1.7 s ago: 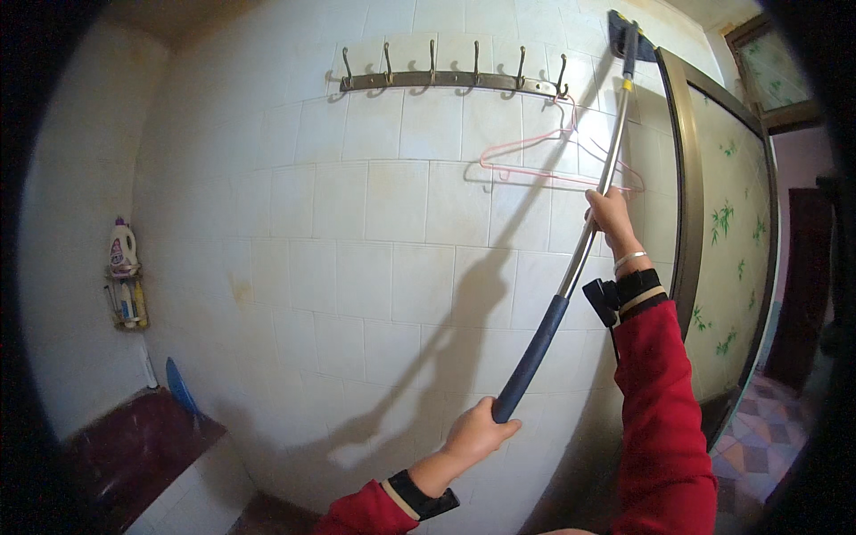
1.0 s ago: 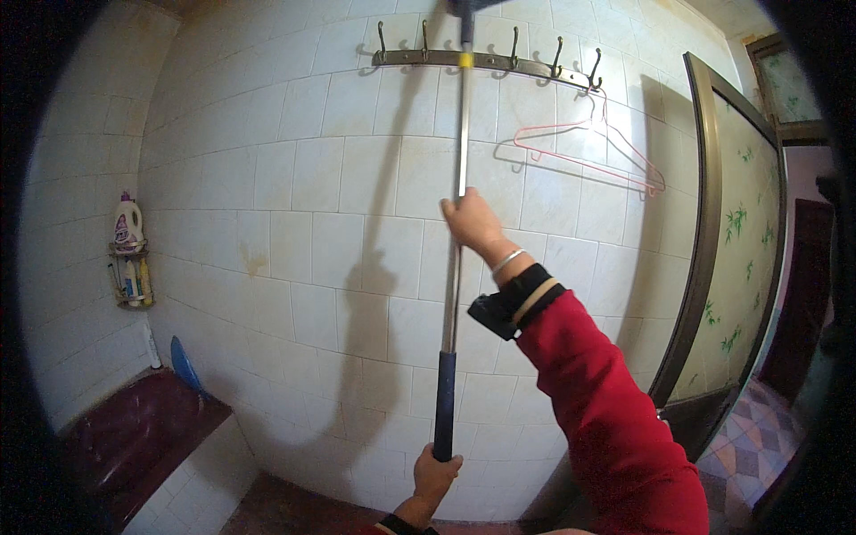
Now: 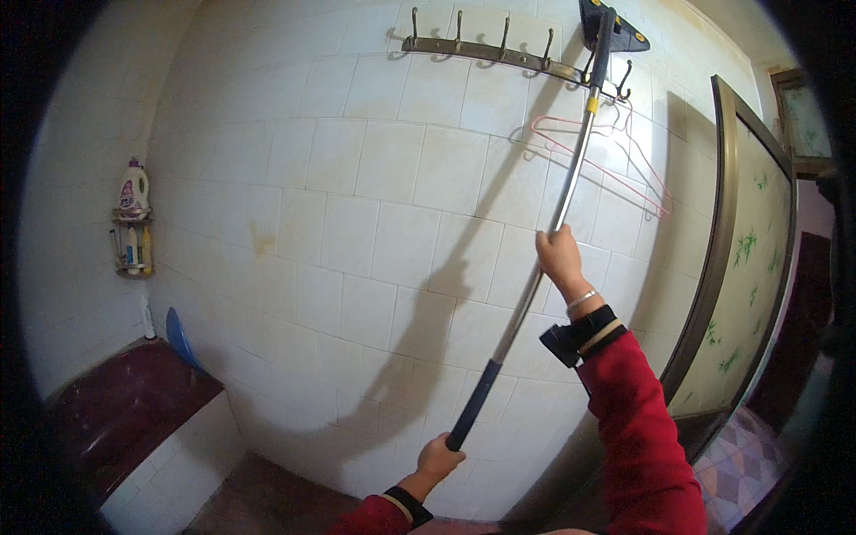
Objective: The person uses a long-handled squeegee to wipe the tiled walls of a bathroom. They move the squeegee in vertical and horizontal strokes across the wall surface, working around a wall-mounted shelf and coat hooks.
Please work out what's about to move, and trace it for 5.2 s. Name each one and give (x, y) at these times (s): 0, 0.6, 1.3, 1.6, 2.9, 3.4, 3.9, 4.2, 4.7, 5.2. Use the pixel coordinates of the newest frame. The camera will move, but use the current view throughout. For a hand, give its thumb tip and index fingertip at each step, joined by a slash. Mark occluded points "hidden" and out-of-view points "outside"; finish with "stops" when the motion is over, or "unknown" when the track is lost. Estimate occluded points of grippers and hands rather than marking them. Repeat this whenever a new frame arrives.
long-handled squeegee mop with triangular head: (556, 227) (420, 211) (558, 197) (625, 201) (608, 269) (605, 303) (634, 238) (618, 304) (616, 284) (619, 233)
left hand: (463, 454)/(453, 444) (470, 446)/(462, 444) (509, 405)/(499, 403) (558, 359)/(546, 357) (517, 470)/(508, 468) (471, 507)/(456, 506) (555, 391)/(540, 390) (468, 486)/(459, 481) (502, 470)/(488, 471) (576, 414)/(565, 415)
right hand: (541, 232)/(557, 236) (420, 211)/(429, 206) (551, 179)/(565, 169) (627, 168)/(633, 170) (578, 320)/(594, 317) (540, 390)/(557, 386) (624, 243)/(637, 244) (552, 370)/(568, 369) (567, 347)/(585, 344) (605, 263)/(618, 260)

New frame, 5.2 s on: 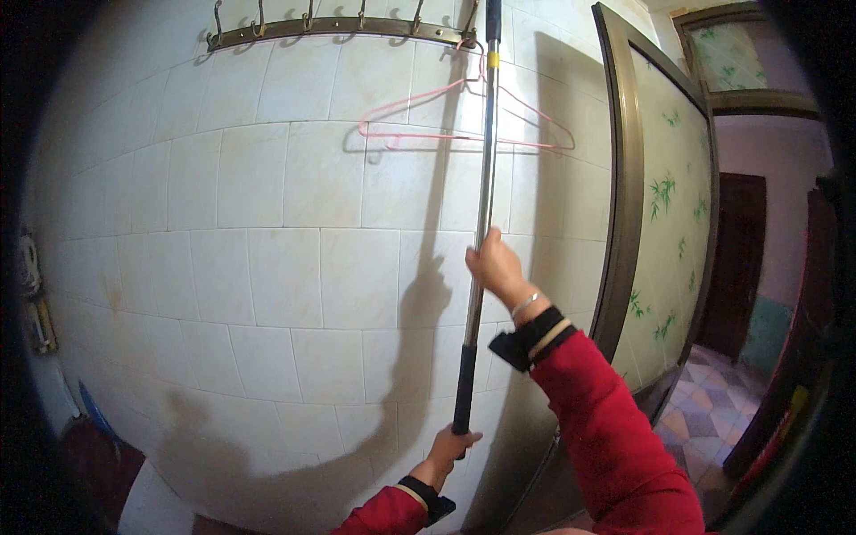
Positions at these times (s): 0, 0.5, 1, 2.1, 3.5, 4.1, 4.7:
long-handled squeegee mop with triangular head: (486, 207) (493, 242) (520, 187) (515, 271) (500, 229) (501, 221) (475, 133)
left hand: (481, 433)/(469, 435) (464, 507)/(453, 507) (479, 389)/(458, 386) (424, 479)/(409, 478) (484, 456)/(473, 460) (499, 465)/(488, 475) (486, 341)/(468, 357)
right hand: (472, 249)/(490, 241) (463, 352)/(483, 344) (513, 174)/(526, 176) (472, 330)/(492, 324) (473, 296)/(500, 280) (481, 297)/(505, 281) (458, 137)/(473, 128)

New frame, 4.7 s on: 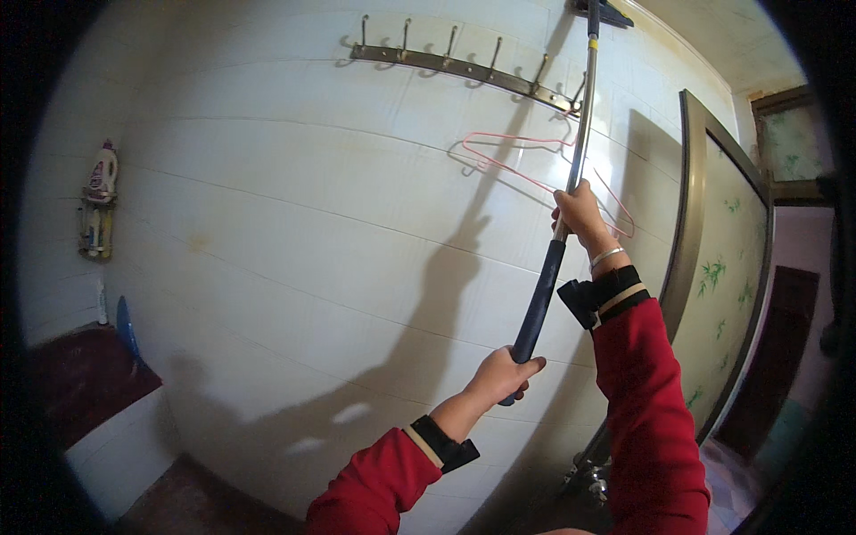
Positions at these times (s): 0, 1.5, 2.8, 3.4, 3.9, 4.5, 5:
long-handled squeegee mop with triangular head: (570, 194) (341, 221) (523, 289) (511, 302) (505, 293) (540, 331) (574, 287)
left hand: (540, 361)/(522, 372) (412, 454)/(410, 456) (430, 531)/(425, 531) (408, 526)/(400, 524) (405, 511)/(398, 508) outside (414, 516)/(406, 512)
right hand: (556, 194)/(568, 189) (334, 208)/(353, 204) (497, 326)/(517, 319) (485, 321)/(508, 321) (488, 299)/(497, 296) (517, 323)/(525, 315) (554, 253)/(560, 265)

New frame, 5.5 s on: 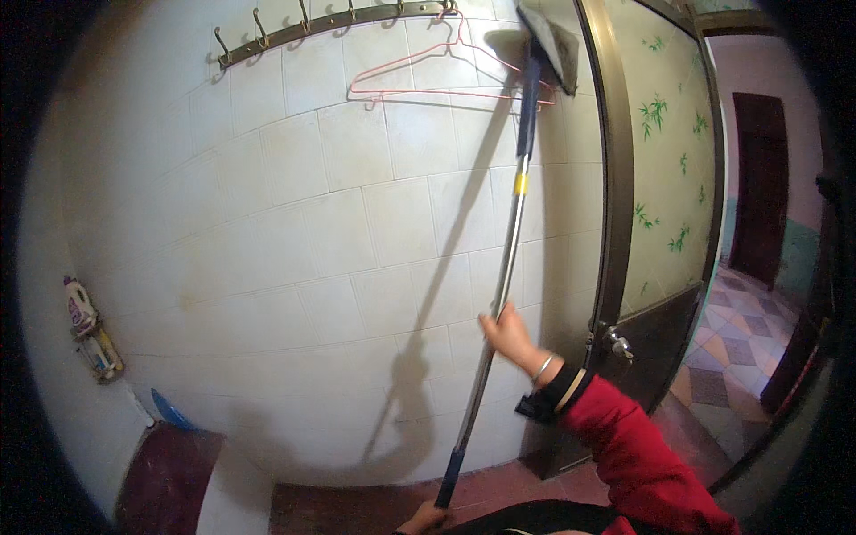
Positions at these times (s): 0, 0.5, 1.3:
long-handled squeegee mop with triangular head: (508, 261) (509, 246) (515, 243)
left hand: (457, 508)/(451, 509) (453, 497)/(439, 491) (468, 487)/(459, 483)
right hand: (483, 312)/(499, 307) (478, 274)/(469, 272) (489, 288)/(505, 276)

